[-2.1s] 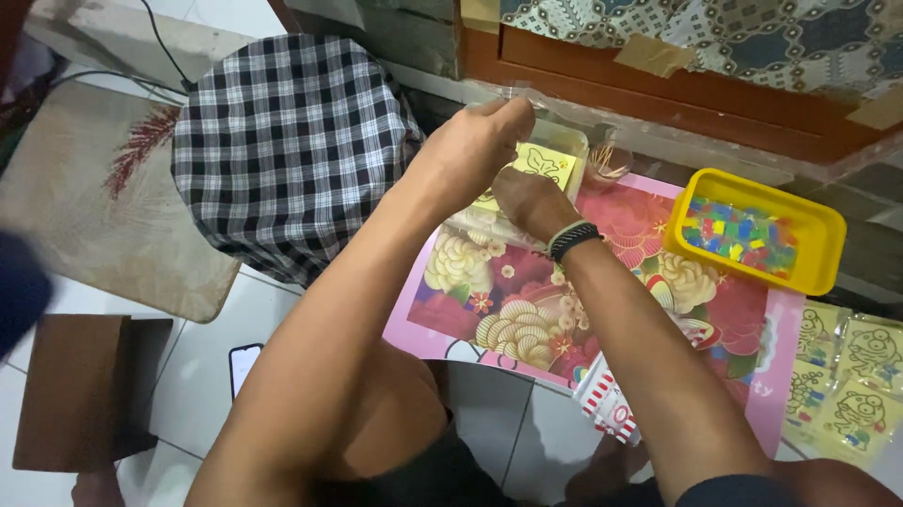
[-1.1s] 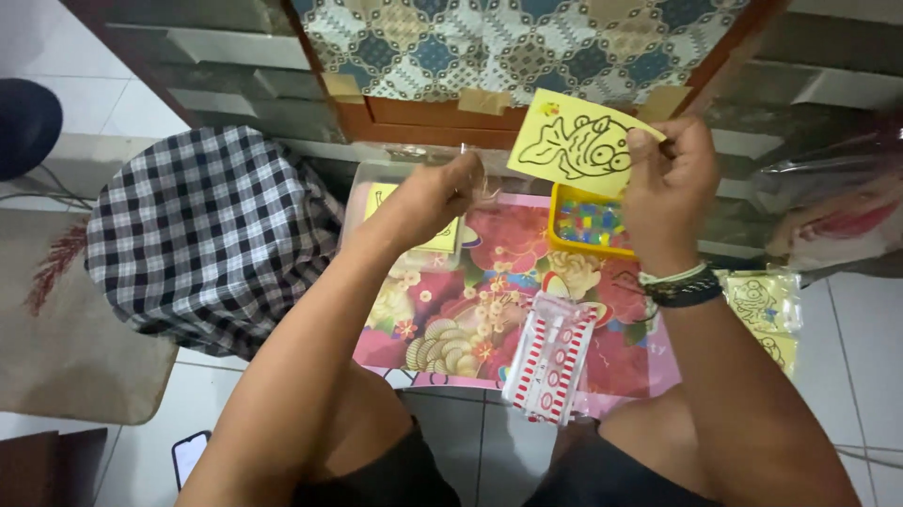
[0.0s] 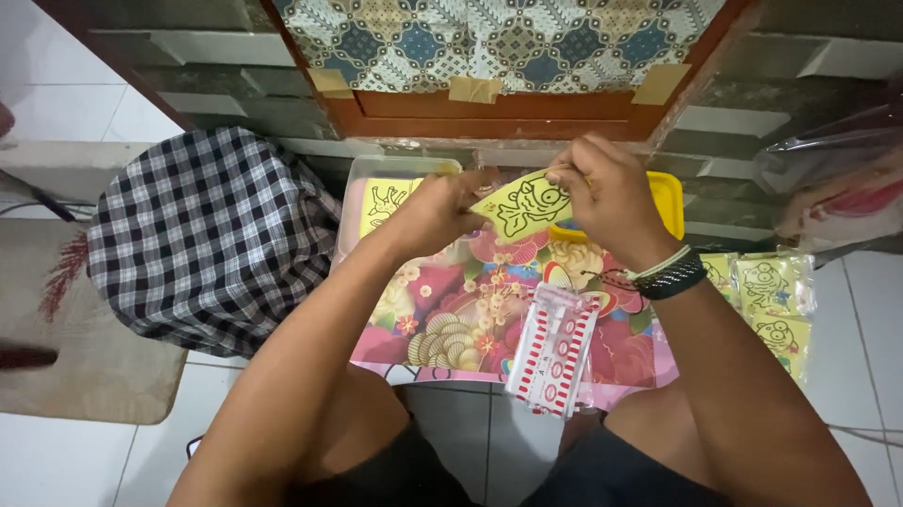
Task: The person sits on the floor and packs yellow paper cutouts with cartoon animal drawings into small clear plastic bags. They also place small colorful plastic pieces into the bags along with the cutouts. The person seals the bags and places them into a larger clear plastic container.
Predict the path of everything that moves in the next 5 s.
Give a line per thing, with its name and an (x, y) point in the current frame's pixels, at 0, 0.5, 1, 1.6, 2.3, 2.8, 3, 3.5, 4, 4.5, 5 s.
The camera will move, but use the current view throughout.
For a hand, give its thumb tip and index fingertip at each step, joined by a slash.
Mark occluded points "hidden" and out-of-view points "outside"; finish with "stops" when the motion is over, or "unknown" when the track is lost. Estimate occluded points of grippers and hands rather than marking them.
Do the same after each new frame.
yellow fish drawing card: (525, 206) (535, 212) (516, 222) (502, 218) (491, 226) (505, 222) (499, 232) (527, 240) (496, 239) (495, 229) (507, 252)
small clear plastic bag: (494, 197) (508, 213) (508, 221) (501, 214) (490, 222) (502, 220) (497, 227) (516, 236) (490, 235) (494, 225) (511, 240)
strip of small colorful pieces: hidden hidden hidden hidden hidden hidden hidden hidden (605, 212) (611, 181) (555, 174)
left hand: (487, 232)/(504, 181) (494, 230)/(501, 209) (508, 224)/(520, 191) (500, 209)/(512, 166) (488, 181)/(491, 108) (500, 204)/(516, 172) (507, 206)/(512, 189) (503, 217)/(519, 195) (479, 218)/(489, 208) (487, 208)/(494, 199) (512, 223)/(518, 219)
right hand: (547, 171)/(556, 177) (547, 177)/(553, 182) (519, 189)/(522, 190) (521, 187)/(516, 180) (532, 206)/(525, 182) (541, 204)/(538, 179) (528, 221)/(524, 190) (543, 205)/(544, 191) (615, 224)/(609, 212) (631, 186)/(625, 180) (547, 193)/(553, 174)

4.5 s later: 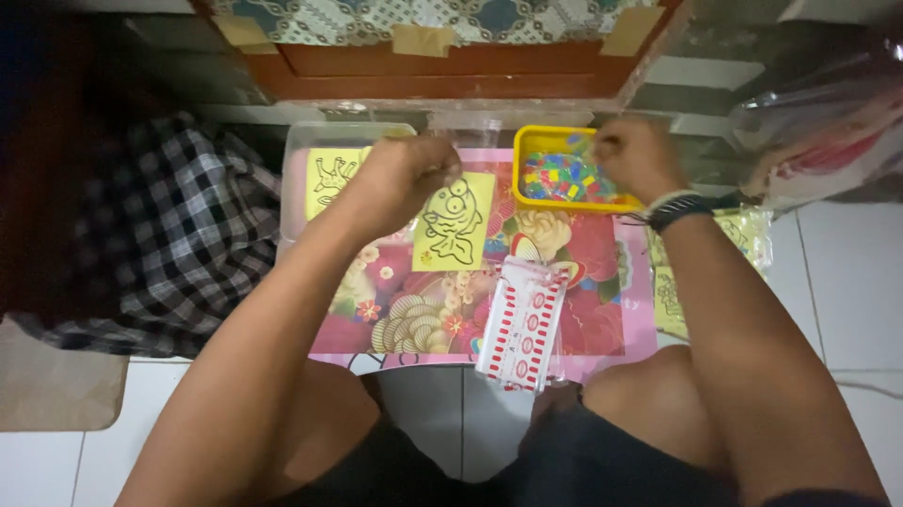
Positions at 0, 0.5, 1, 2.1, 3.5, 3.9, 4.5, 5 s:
yellow fish drawing card: (453, 223) (471, 238) (468, 240) (450, 236) (485, 127) (460, 92) (463, 78) (448, 73)
small clear plastic bag: (457, 203) (477, 220) (476, 222) (462, 222) (516, 100) (487, 74) (487, 60) (477, 58)
strip of small colorful pieces: (583, 145) (523, 143) (523, 146) (511, 190) (532, 117) (505, 111) (498, 101) (469, 104)
left hand: (448, 184)/(456, 173) (477, 201)/(484, 197) (475, 209)/(480, 205) (479, 209)/(474, 188) (464, 129)/(469, 94) (442, 99)/(453, 91) (446, 120)/(446, 81) (421, 96)/(422, 88)
right hand: (603, 150)/(597, 144) (515, 165)/(520, 144) (524, 168)/(526, 153) (513, 210)/(513, 204) (561, 92)/(554, 95) (551, 62)/(535, 67) (528, 50)/(518, 64) (516, 52)/(509, 81)

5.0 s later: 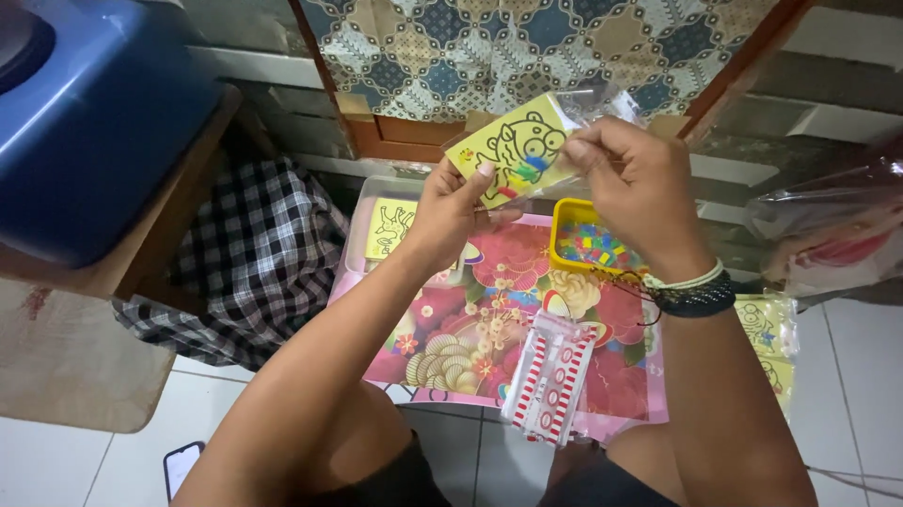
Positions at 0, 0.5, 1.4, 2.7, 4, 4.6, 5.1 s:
yellow fish drawing card: (514, 152) (514, 159) (514, 151) (480, 166) (400, 156) (476, 173) (545, 195)
small clear plastic bag: (538, 144) (531, 156) (535, 148) (501, 164) (423, 151) (502, 171) (558, 196)
strip of small colorful pieces: (523, 176) (517, 184) (520, 185) (469, 186) (393, 174) (463, 187) (535, 212)
thin wooden stick: hidden hidden hidden hidden hidden (571, 179) (564, 208)
left hand: (486, 166)/(486, 160) (483, 163)/(487, 157) (503, 180)/(480, 145) (474, 204)/(469, 152) (396, 192)/(383, 144) (465, 209)/(463, 158) (547, 249)/(516, 135)
right hand: (573, 144)/(565, 163) (555, 188)/(546, 175) (553, 182)/(546, 179) (530, 184)/(526, 178) (503, 179)/(500, 173) (568, 185)/(577, 172) (573, 225)/(580, 206)

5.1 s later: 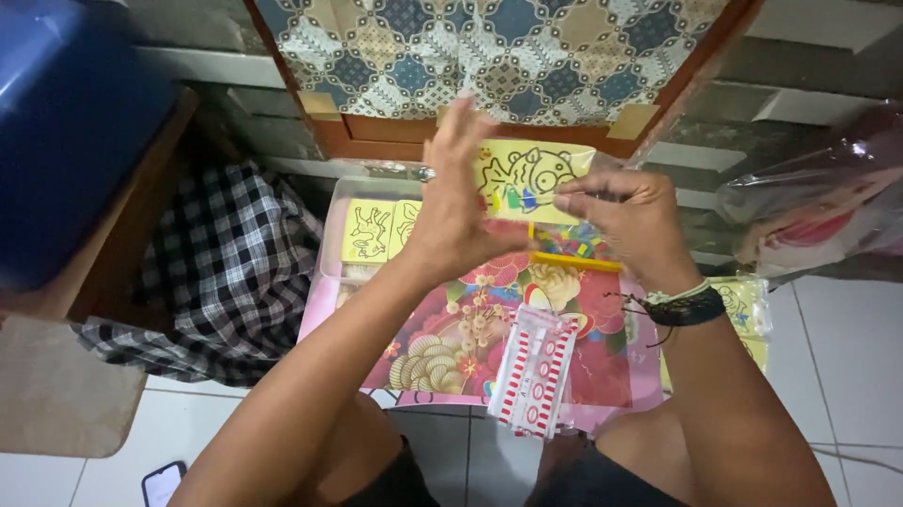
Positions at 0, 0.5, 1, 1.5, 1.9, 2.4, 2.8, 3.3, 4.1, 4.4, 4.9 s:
yellow fish drawing card: (531, 180) (522, 185) (511, 178) (504, 165) (482, 143) (508, 224) (515, 237) (517, 236) (508, 223) (506, 226) (536, 222)
small clear plastic bag: (543, 180) (539, 185) (532, 179) (525, 164) (515, 136) (516, 204) (522, 214) (525, 210) (510, 214) (507, 224) (536, 222)
strip of small colorful pieces: (521, 199) (520, 208) (509, 202) (507, 192) (494, 171) (535, 239) (541, 249) (541, 250) (532, 232) (532, 234) (563, 235)
thin wooden stick: (550, 193) (530, 202) (526, 196) (518, 186) hidden hidden hidden hidden hidden hidden hidden
left hand: (535, 236)/(498, 119) (509, 200)/(499, 176) (501, 191)/(489, 172) (502, 179)/(484, 166) (484, 166)/(466, 161) (511, 214)/(486, 145) (504, 183)/(509, 195) (502, 209)/(520, 190) (488, 215)/(497, 192) (487, 215)/(490, 205) (513, 203)/(511, 194)
right hand: (560, 210)/(566, 190) (537, 214)/(542, 199) (541, 203)/(546, 187) (531, 214)/(535, 192) (609, 156)/(631, 139) (549, 199)/(548, 193) (556, 188)/(552, 197) (562, 189)/(558, 196) (536, 219)/(544, 194) (533, 222)/(541, 214) (567, 217)/(579, 213)

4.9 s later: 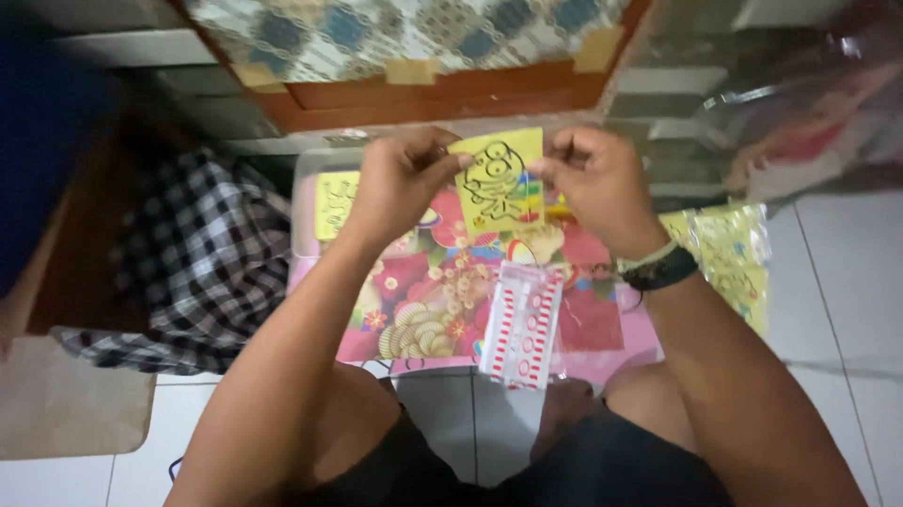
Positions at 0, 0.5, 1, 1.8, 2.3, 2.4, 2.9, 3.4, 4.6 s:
yellow fish drawing card: (499, 180) (706, 225) (683, 237) (665, 229) stops
small clear plastic bag: (499, 180) (706, 225) (683, 237) (665, 229) stops
strip of small colorful pieces: (526, 190) (732, 244) (696, 247) (688, 246) (683, 246) (683, 246) (683, 246) (683, 246) hidden
small clear plastic bag: hidden hidden hidden hidden (520, 318) (520, 318) (521, 294) (526, 265) (417, 202)
left hand: (466, 163)/(463, 154) (504, 170)/(502, 169) (476, 170)/(474, 169) (517, 242)/(531, 224) (511, 265)/(515, 260) (509, 267)/(513, 262) (521, 263)/(520, 264) (523, 255)/(531, 240) (414, 205)/(420, 191)
right hand: (528, 170)/(540, 164) (749, 222)/(757, 213) (705, 236)/(713, 232) (714, 243)/(718, 233) (605, 304)/(599, 296) (597, 286)/(592, 271) (537, 282)/(536, 267) (544, 242)/(542, 242) (450, 166)/(450, 154)

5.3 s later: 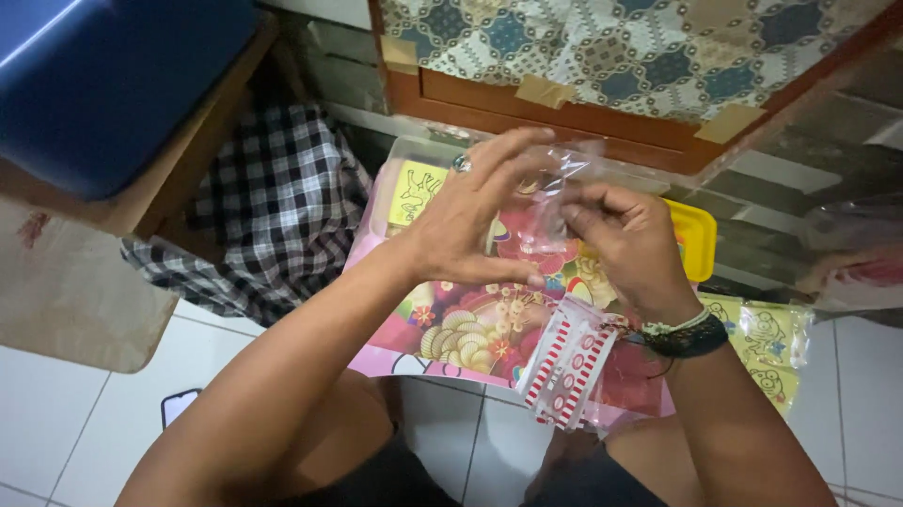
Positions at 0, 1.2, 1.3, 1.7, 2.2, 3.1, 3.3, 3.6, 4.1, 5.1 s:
small clear plastic bag: (553, 190) (540, 237) (524, 233) (434, 178) (379, 174) (377, 165) (378, 158) (392, 160) (393, 163) (568, 230)
yellow deer drawing card: (416, 193) (416, 193) (416, 193) (416, 193) (416, 193) (418, 160) (431, 161) (458, 193) (449, 190) (645, 197)
left hand: (547, 289)/(556, 162) (524, 241)/(565, 196) (506, 231)/(524, 211) (417, 199)/(425, 188) (362, 190)/(370, 173) (361, 185)/(368, 169) (364, 183)/(368, 169) (382, 182)/(388, 170) (382, 181)/(392, 165) (541, 247)/(551, 232)
right hand: (569, 213)/(563, 195) (550, 243)/(547, 239) (542, 236)/(537, 231) (482, 210)/(477, 206) (463, 209)/(462, 194) (443, 161)/(440, 161) (467, 169)/(465, 170) (454, 233)/(469, 217) (465, 204)/(466, 190) (699, 183)/(731, 187)

